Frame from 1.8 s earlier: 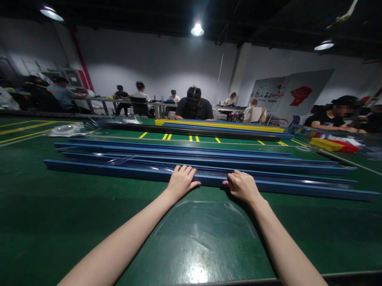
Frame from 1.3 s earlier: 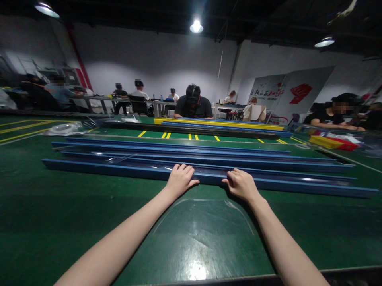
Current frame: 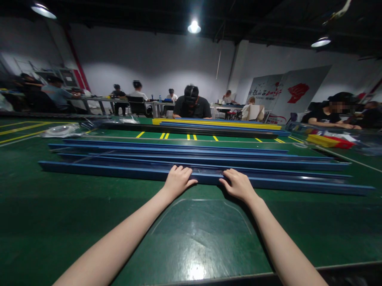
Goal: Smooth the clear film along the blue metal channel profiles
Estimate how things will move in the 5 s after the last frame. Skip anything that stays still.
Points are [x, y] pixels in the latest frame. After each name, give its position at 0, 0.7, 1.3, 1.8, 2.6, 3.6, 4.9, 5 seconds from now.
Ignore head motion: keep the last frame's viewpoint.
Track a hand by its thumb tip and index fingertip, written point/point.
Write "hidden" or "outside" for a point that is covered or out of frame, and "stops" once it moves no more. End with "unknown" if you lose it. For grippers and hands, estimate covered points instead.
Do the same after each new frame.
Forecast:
long blue metal channel with clear film: [207, 176] [207, 176] [207, 176] [206, 176] [206, 176] [206, 176] [219, 176] [219, 176]
right hand: [221, 179]/[223, 180] [219, 179]/[217, 174] [219, 179]/[217, 174] [220, 179]/[218, 174] [220, 178]/[218, 174] [219, 179]/[217, 175] [229, 176]/[231, 179] [230, 176]/[231, 179]

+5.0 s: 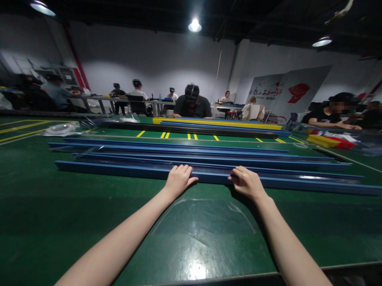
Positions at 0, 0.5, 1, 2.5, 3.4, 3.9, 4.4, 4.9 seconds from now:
long blue metal channel with clear film: [220, 176] [218, 176] [216, 175] [229, 176] stops
right hand: [231, 176]/[232, 179] [218, 176]/[222, 177] [215, 175]/[219, 177] [217, 178]/[217, 174] stops

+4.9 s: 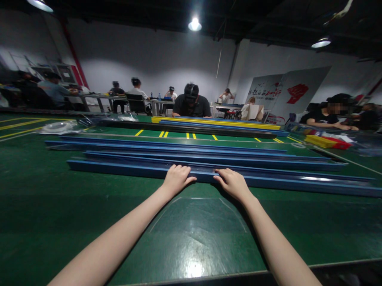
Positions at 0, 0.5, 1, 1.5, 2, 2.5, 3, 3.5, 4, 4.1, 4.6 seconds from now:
long blue metal channel with clear film: [226, 176] [226, 176] [225, 176] [226, 176] [226, 176] [227, 177] [229, 177] [229, 177] [232, 176] stops

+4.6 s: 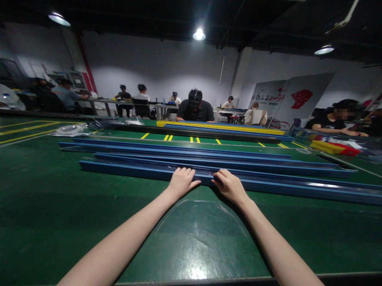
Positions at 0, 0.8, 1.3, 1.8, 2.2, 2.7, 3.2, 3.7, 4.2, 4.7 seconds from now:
long blue metal channel with clear film: [239, 180] [240, 181] [241, 181] [249, 182] [250, 183] [248, 183] [253, 184] stops
right hand: [214, 180]/[213, 179] [209, 181]/[210, 178] [212, 179]/[213, 179] [226, 179]/[227, 181] [216, 183]/[221, 182] [213, 180]/[216, 180] [221, 180]/[223, 182] [220, 181]/[220, 181] [220, 181]/[217, 178] [220, 181]/[218, 178]

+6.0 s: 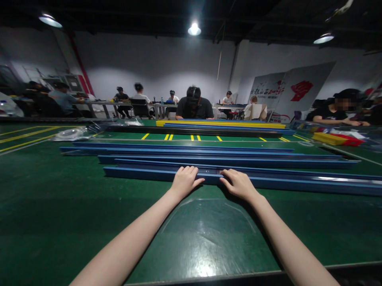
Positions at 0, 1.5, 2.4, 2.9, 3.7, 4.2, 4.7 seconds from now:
long blue metal channel with clear film: [257, 180] [248, 178] [250, 182] stops
left hand: [204, 180]/[196, 175] [187, 181]/[183, 175] [193, 185]/[190, 176] [187, 184]/[186, 176] [187, 183]/[183, 177] [187, 182]/[183, 176] [187, 180]/[180, 176]
right hand: [221, 178]/[220, 175] [203, 177]/[209, 181] [206, 181]/[207, 178] [203, 181]/[203, 178] stops

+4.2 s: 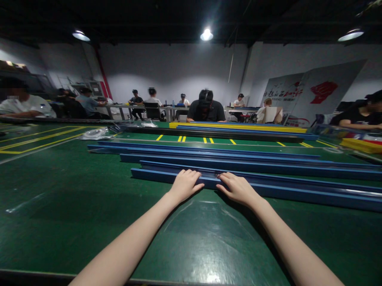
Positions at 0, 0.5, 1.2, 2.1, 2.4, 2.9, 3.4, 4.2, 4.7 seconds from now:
left hand: [204, 185]/[200, 178] [204, 182]/[197, 178] stops
right hand: [218, 186]/[218, 182] [218, 186]/[218, 182] [216, 185]/[217, 181] [229, 183]/[231, 185] [226, 184]/[230, 185] [219, 186]/[223, 186] [219, 185]/[221, 184] stops

